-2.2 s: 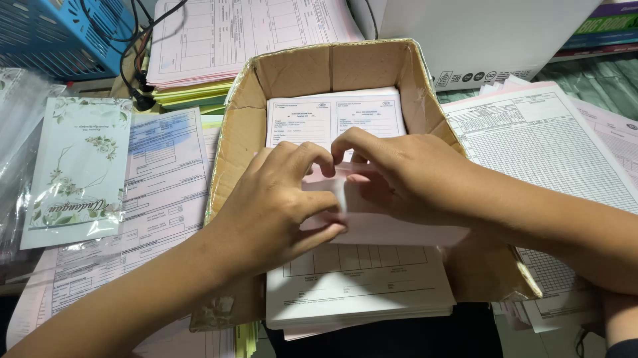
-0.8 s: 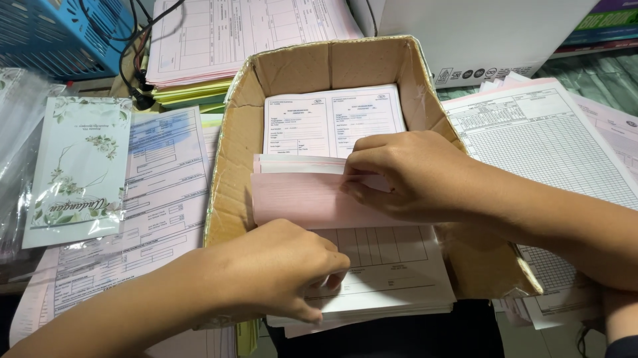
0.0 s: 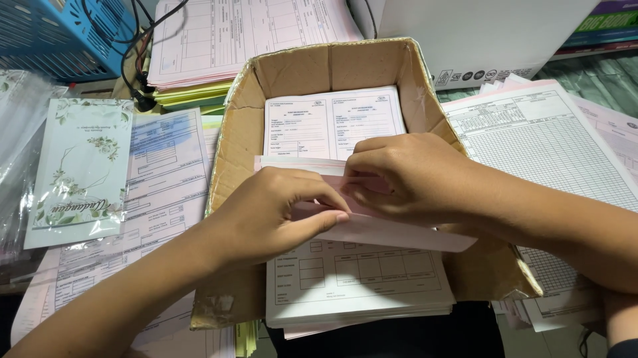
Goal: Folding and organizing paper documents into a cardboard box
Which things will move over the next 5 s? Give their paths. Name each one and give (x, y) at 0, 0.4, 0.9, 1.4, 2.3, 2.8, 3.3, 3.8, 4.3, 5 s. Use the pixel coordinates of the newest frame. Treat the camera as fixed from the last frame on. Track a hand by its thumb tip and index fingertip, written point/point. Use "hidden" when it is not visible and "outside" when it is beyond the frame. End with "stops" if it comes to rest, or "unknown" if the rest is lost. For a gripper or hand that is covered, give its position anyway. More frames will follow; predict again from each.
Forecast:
left hand: (344, 220)/(346, 216) (338, 213)/(332, 209) (341, 205)/(327, 180) (348, 230)/(335, 214) (315, 335)/(328, 279) (336, 236)/(344, 233) (334, 317)/(345, 274) (312, 317)/(319, 289) (346, 249)/(342, 251) (340, 207)/(343, 201)
right hand: (350, 193)/(358, 188) (343, 184)/(353, 191) (351, 186)/(354, 190) (355, 172)/(335, 138) (347, 187)/(357, 179) (353, 189)/(357, 183) (348, 186)/(363, 180) (349, 189)/(364, 184) (349, 189)/(358, 183) (350, 190)/(359, 185)

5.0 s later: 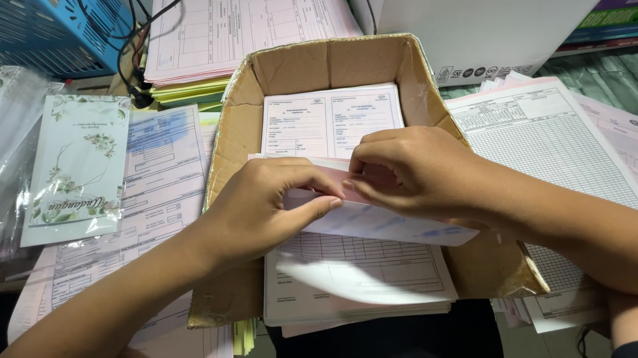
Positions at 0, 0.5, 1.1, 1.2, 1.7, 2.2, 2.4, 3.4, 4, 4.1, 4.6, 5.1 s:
bunch of pink and white printed forms: (341, 177) (341, 179) (343, 182) (342, 182) (335, 183) (341, 179) (340, 178) (339, 181) (342, 160) (344, 160) (317, 86) (329, 95)
left hand: (339, 205)/(342, 199) (337, 197)/(320, 182) (339, 214)/(322, 204) (333, 199)/(318, 185) (320, 308)/(324, 286) (345, 224)/(345, 227) (343, 212)/(340, 211) (338, 207)/(317, 190) (300, 152)/(241, 74) (307, 151)/(289, 102) (221, 96)/(205, 73) (266, 119)/(262, 89)
right hand: (349, 188)/(358, 183) (347, 196)/(363, 187) (367, 185)/(353, 192) (349, 215)/(354, 194) (350, 194)/(356, 185) (350, 192)/(358, 185) (349, 185)/(359, 183) (349, 198)/(350, 196) (381, 134)/(363, 123) (380, 128)/(367, 117) (413, 40)/(404, 17) (414, 72)/(419, 38)

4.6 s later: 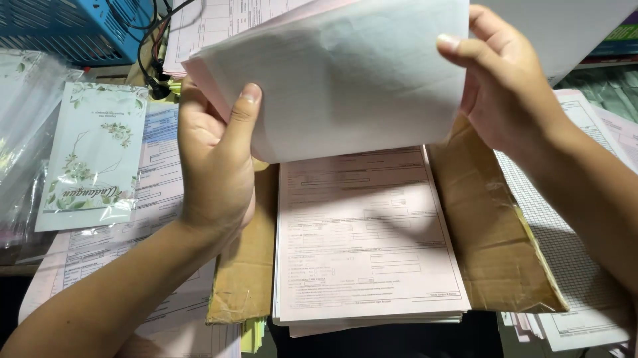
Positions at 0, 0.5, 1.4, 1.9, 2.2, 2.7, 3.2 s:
bunch of pink and white printed forms: (344, 85) (355, 94) (358, 151) (367, 166) (362, 168) (374, 184) (365, 200)
left hand: (249, 90)/(233, 66) (291, 116)/(288, 85) (336, 159)/(337, 132) (346, 195)/(352, 167) (357, 199)/(376, 183) (332, 244)/(379, 228) (349, 176)/(371, 140)
right hand: (444, 43)/(435, 19) (442, 75)/(450, 41) (410, 156)/(391, 103) (445, 190)/(422, 181) (476, 202)/(446, 202) (465, 146)/(459, 138) (456, 213)/(422, 208)

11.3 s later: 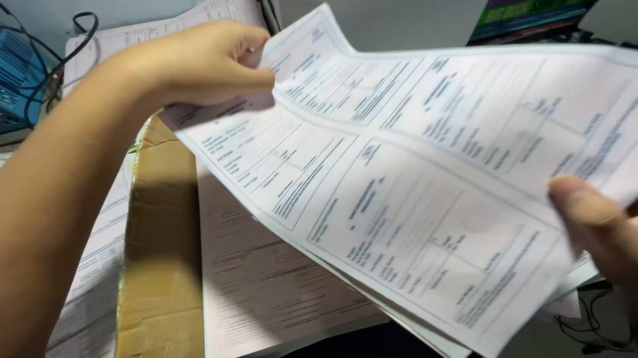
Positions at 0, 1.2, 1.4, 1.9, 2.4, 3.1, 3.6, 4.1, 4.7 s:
bunch of pink and white printed forms: (371, 144) (257, 198) (254, 190) (257, 197) (252, 198) (252, 201) (248, 198) (253, 201) (248, 189)
left hand: (265, 83)/(261, 87) (305, 301)/(292, 203) (271, 288)/(296, 237) (239, 300)/(249, 303) (255, 308)/(257, 276) (222, 243)/(240, 226) (217, 231)/(233, 208) (237, 241)/(195, 245) (171, 186)/(190, 190)
right hand: (556, 188)/(552, 150) (335, 248)/(318, 246) (339, 245)/(314, 244) (339, 278)/(318, 264) (345, 257)/(301, 252) (342, 206)/(317, 186) (340, 230)/(312, 207) (355, 236)/(321, 221) (338, 207)/(330, 187)

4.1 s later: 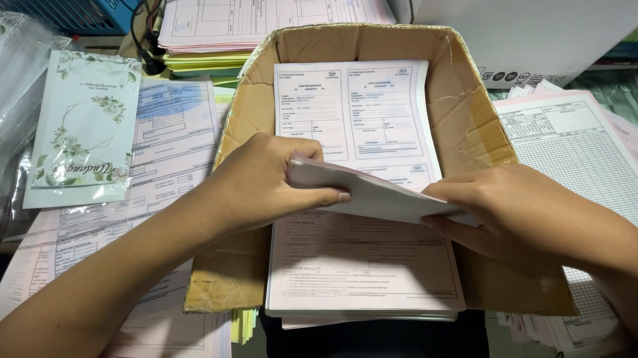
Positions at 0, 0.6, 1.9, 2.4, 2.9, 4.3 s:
bunch of pink and white printed forms: (359, 164) (367, 150) (362, 168) stops
left hand: (344, 199)/(302, 193) (313, 125)/(324, 135) (337, 177)/(346, 178) (341, 195)/(355, 175) (340, 207)/(354, 190) (339, 178)/(347, 172)
right hand: (450, 226)/(414, 202) (444, 192)/(438, 170) (445, 231)/(391, 212) (452, 227)/(396, 203) (451, 220)/(384, 200) (433, 219)/(390, 182)

